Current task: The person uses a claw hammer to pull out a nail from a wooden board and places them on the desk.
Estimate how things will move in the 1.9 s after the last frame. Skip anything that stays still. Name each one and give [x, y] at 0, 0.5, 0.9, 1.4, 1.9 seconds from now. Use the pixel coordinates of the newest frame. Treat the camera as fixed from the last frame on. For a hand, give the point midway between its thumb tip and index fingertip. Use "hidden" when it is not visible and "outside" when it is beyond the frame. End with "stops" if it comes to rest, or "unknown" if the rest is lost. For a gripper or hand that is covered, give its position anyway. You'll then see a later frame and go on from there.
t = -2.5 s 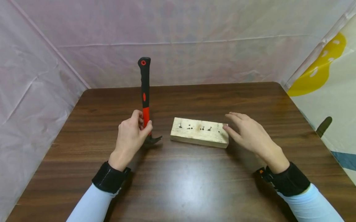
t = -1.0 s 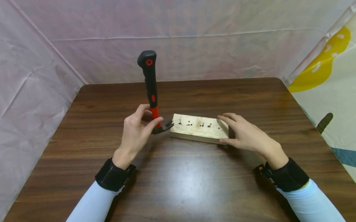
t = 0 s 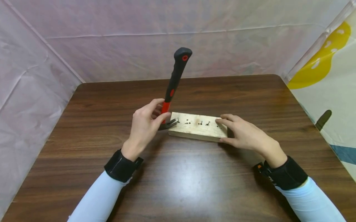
left hand: [167, 109] [171, 107] [173, 106] stops

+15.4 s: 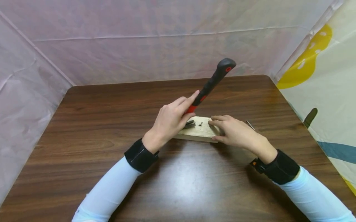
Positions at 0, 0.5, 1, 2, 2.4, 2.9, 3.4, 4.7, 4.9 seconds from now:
red and black claw hammer: [202, 97] [203, 97] [198, 97] [187, 96] [185, 96] [183, 97] [182, 97] [164, 96] [162, 94]
left hand: [196, 104] [197, 105] [194, 105] [186, 105] [185, 105] [184, 105] [183, 105] [173, 105] [171, 103]

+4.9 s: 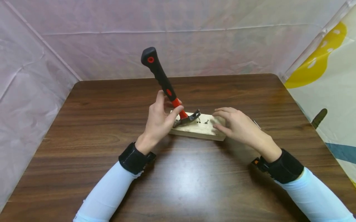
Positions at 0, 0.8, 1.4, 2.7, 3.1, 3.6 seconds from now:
metal nail: [199, 118] [198, 118] [197, 118] [199, 116] [200, 114] [210, 107]
right hand: [211, 120] [197, 115] [193, 117] [194, 114] [196, 113] [207, 108]

